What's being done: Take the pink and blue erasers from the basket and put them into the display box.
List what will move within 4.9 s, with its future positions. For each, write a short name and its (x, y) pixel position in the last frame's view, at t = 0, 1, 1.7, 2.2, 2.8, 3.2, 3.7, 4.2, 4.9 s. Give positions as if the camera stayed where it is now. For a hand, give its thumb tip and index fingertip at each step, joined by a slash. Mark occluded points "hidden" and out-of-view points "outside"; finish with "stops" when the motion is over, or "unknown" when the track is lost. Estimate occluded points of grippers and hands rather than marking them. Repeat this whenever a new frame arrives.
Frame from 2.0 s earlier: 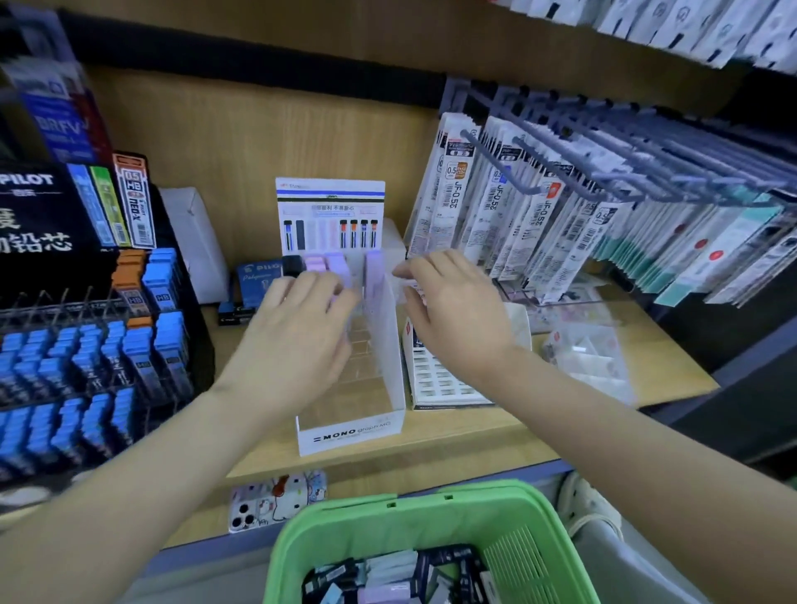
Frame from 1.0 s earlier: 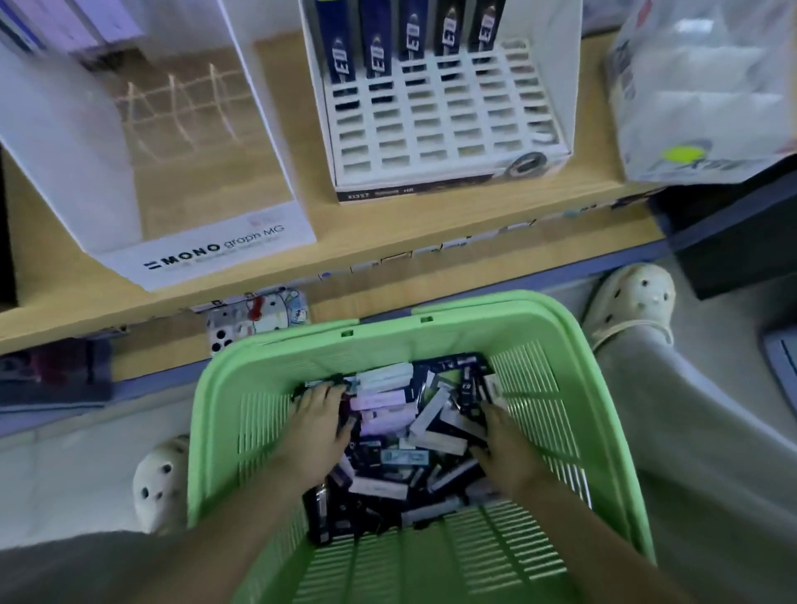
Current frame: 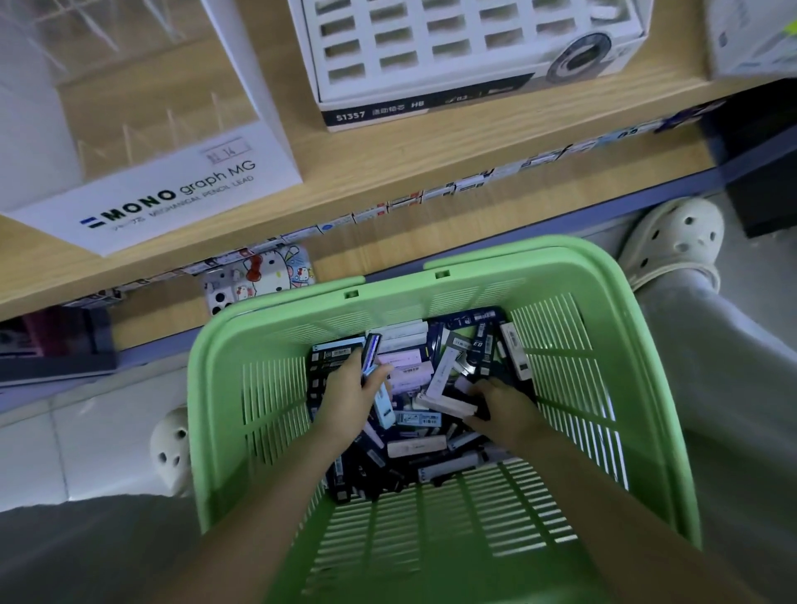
black 2B lead case: hidden (426, 390) (441, 371) (414, 380) (450, 495) hidden hidden outside outside
navy 2B lead case: hidden hidden hidden (414, 470) outside hidden hidden hidden hidden
pink lead case: hidden (413, 403) (408, 415) (379, 446) (319, 487) hidden hidden outside outside
light blue lead case: (382, 405) (407, 422) hidden hidden (258, 474) hidden hidden outside outside
blue-white striped lead case with black cap: (370, 352) (368, 362) (389, 359) (350, 383) (241, 405) hidden hidden hidden hidden
left hand: (387, 362)/(381, 363) (403, 366)/(409, 373) (436, 374)/(436, 379) (427, 401)/(421, 403) (433, 472)/(355, 491) unknown
right hand: (463, 415)/(468, 388) (435, 405)/(430, 387) (453, 384)/(437, 379) (432, 418)/(423, 435) (415, 542)/(422, 493) unknown

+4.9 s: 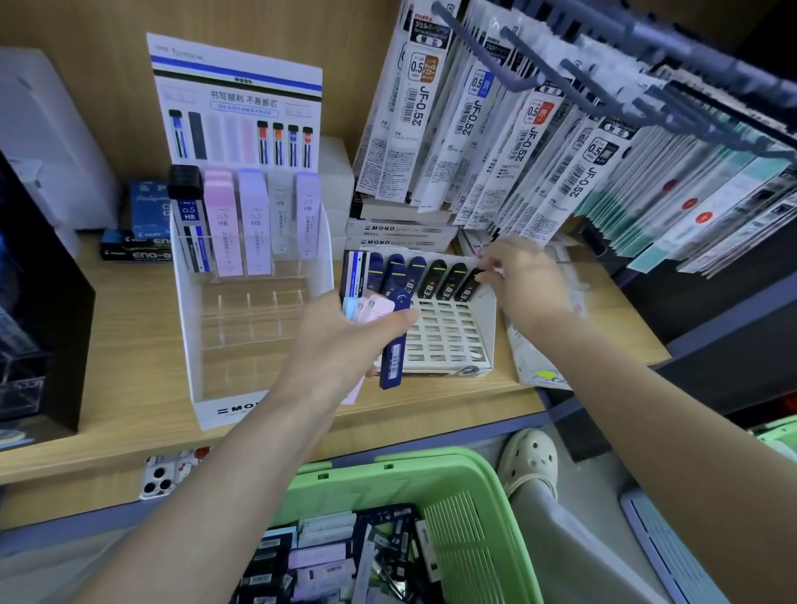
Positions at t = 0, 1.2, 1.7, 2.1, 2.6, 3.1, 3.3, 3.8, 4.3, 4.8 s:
navy 2B lead case: (397, 341) (373, 349) (383, 328) (426, 276) (419, 284) (416, 285) (414, 286) stops
pink lead case: (374, 314) (328, 365) (321, 335) (287, 347) (289, 344) (286, 342) (288, 340) (290, 338) (316, 311) (264, 313)
pink lead case: hidden hidden hidden hidden hidden hidden hidden hidden (296, 333) (222, 348)
light blue lead case: (352, 308) (312, 315) (303, 322) (273, 298) hidden hidden hidden hidden hidden (248, 388)
blue-white striped lead case with black cap: (354, 276) (310, 280) (309, 286) (268, 265) (268, 264) (262, 263) (262, 263) (230, 272) (236, 270) (177, 282)
left hand: (415, 306)/(395, 308) (371, 313)/(363, 322) (374, 328)/(353, 338) (343, 286)/(319, 305) (340, 282)/(322, 297) (335, 279)/(317, 292) (335, 278)/(317, 289) (287, 245)/(294, 280) (299, 263)/(316, 265) (274, 298)/(265, 307)
right hand: (485, 265)/(486, 260) (360, 373)/(375, 335) (379, 330)/(371, 317) (445, 262)/(438, 253) (438, 267)/(429, 261) (433, 271)/(424, 262) (425, 276)/(420, 269) (325, 342)/(335, 339) (324, 348)/(324, 363) (311, 350)/(285, 307)

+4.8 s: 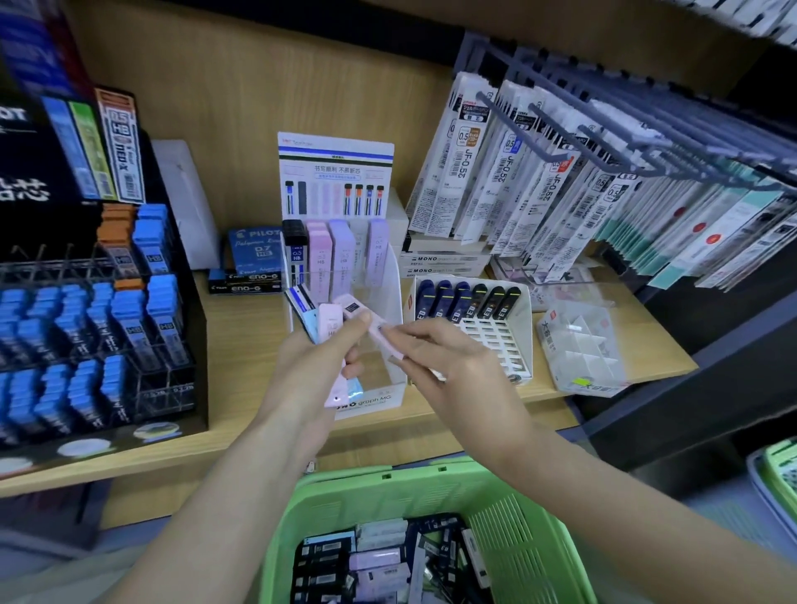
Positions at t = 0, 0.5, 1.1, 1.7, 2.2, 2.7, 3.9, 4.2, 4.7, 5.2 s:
pink lead case: (371, 326) (357, 376) (332, 339) (316, 297) (306, 299) (291, 291) stops
pink lead case: (333, 355) (317, 361) (265, 353) (247, 346) (235, 373) (255, 351) (303, 317) (271, 333) (321, 280) (322, 295)
light blue lead case: (352, 386) (303, 374) (251, 356) (234, 349) (221, 347) (228, 372) (232, 376) (214, 354) (224, 345) (227, 345)
blue-white striped lead case with black cap: (301, 306) (309, 315) (251, 308) (233, 313) (211, 312) (229, 312) (227, 298) (212, 287) (217, 290) (218, 292)
left hand: (368, 317)/(364, 323) (364, 357)/(358, 357) (312, 351)/(297, 332) (267, 342)/(269, 341) (240, 320)/(246, 328) (254, 308)/(273, 332) (267, 308)/(291, 331) (264, 317)/(263, 335) (246, 315)/(251, 315) (247, 319)/(248, 315)
right hand: (400, 355)/(379, 323) (354, 347)/(340, 332) (348, 346)/(342, 311) (320, 287)/(316, 284) (308, 287)/(299, 275) (265, 313)/(267, 339) (327, 306)/(342, 323) (290, 348)/(287, 353) (321, 270)/(331, 262) (323, 300)/(318, 288)

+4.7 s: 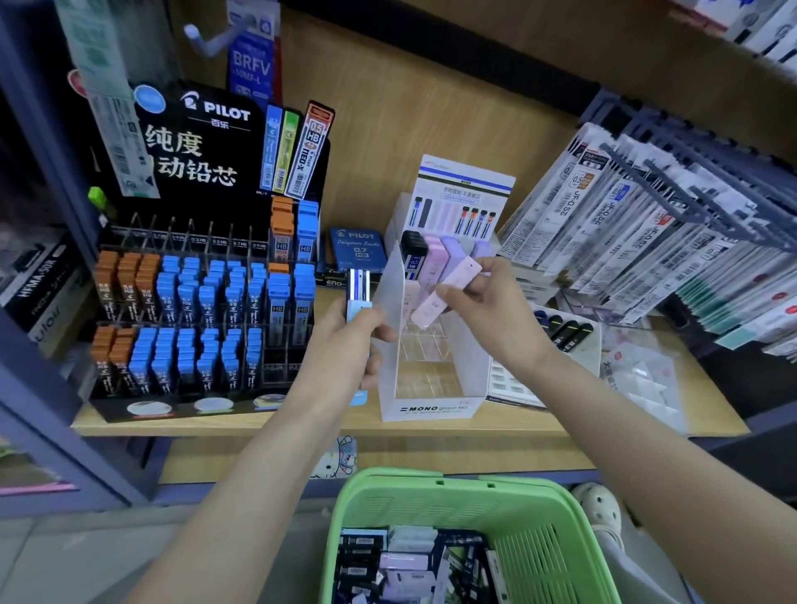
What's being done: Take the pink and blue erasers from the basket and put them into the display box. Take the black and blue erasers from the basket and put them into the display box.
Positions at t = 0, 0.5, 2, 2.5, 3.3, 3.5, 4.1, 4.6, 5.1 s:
pink lead case: (446, 291) (434, 304) (406, 307) stops
light blue lead case: (359, 336) (358, 336) (422, 365) (454, 379) (431, 302) (423, 312) stops
blue-white striped lead case with black cap: (359, 286) (357, 288) (402, 323) (417, 322) (389, 307) (392, 308) (418, 351) (431, 368) (481, 319)
left hand: (379, 312)/(384, 313) (375, 316)/(380, 312) (424, 351)/(415, 341) (453, 338)/(438, 333) (390, 317)/(402, 316) (393, 317)/(405, 319) (410, 359)/(428, 357) (438, 356)/(439, 348) (418, 356)/(429, 336)
right hand: (441, 281)/(454, 276) (429, 308)/(426, 296) (450, 355)/(451, 344) (440, 385)/(449, 354) (435, 294)/(443, 283) (428, 305)/(432, 291) (434, 326)/(416, 308) (431, 378)/(440, 344) (486, 316)/(504, 306)

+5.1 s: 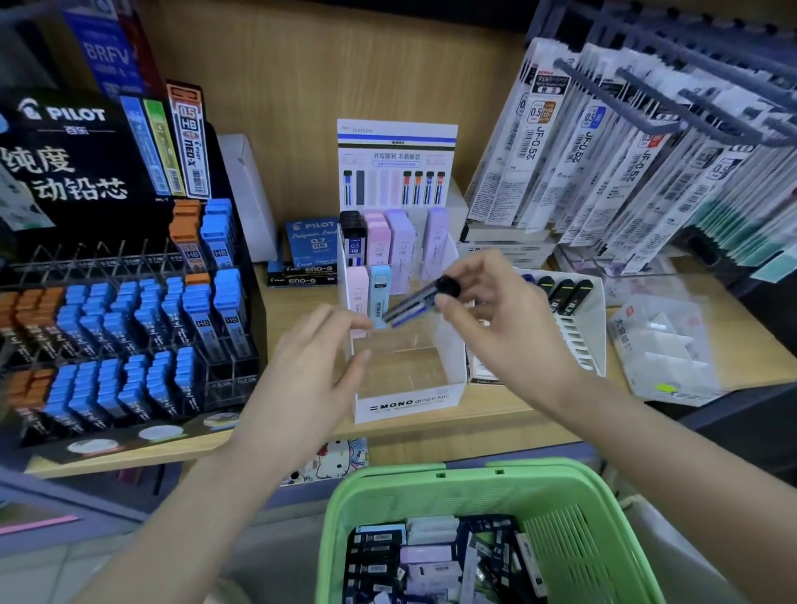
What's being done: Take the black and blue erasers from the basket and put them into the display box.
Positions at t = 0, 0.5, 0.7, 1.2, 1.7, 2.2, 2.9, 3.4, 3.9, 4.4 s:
blue-white striped lead case with black cap: (420, 301) (370, 229) (363, 228) (360, 237) (353, 242) (364, 250) stops
bunch of lavender and black lead cases: hidden hidden hidden hidden hidden hidden hidden hidden (434, 593) outside
left hand: (368, 351)/(378, 327) (334, 317)/(357, 284) (342, 342)/(371, 300) (369, 289)/(357, 259) (356, 277)/(341, 260) (381, 416)/(367, 401) outside outside (434, 586)/(434, 578) (480, 582)/(447, 567)
right hand: (433, 296)/(444, 281) (384, 203)/(385, 189) (373, 202)/(374, 189) (366, 217)/(362, 209) (368, 232)/(358, 225) (506, 381)/(499, 375) outside/(500, 591) outside (494, 580)/(502, 558) (477, 572)/(467, 568)

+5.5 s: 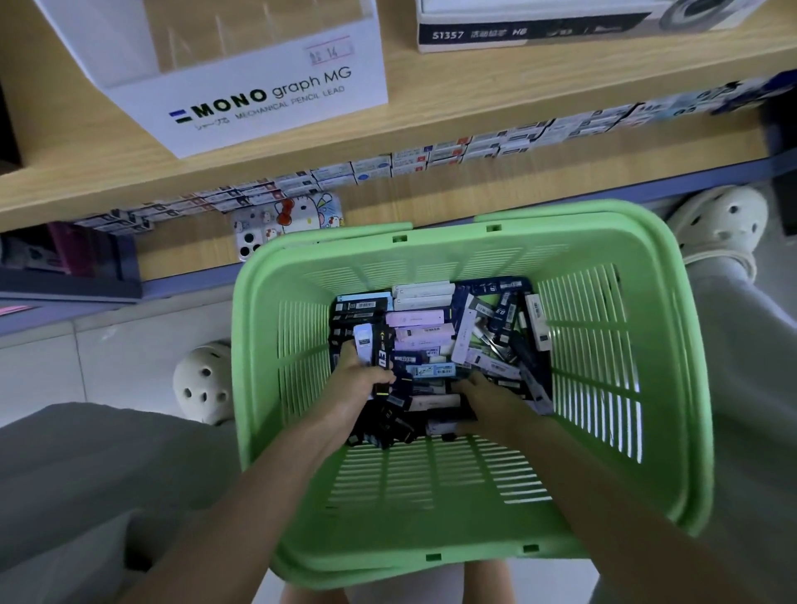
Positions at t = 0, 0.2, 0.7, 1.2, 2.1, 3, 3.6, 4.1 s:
flat dark navy lead case: hidden hidden (484, 321) (522, 333) hidden hidden outside outside
bunch of lavender and black lead cases: (372, 347) (373, 353) (380, 366) (420, 350) (343, 264) hidden outside outside
left hand: (405, 370)/(378, 339) (397, 363)/(387, 358) (410, 362)/(405, 363) (460, 344)/(453, 365) unknown
right hand: (450, 427)/(451, 384) (452, 405)/(449, 387) (468, 335)/(465, 345) (495, 348)/(486, 377) unknown

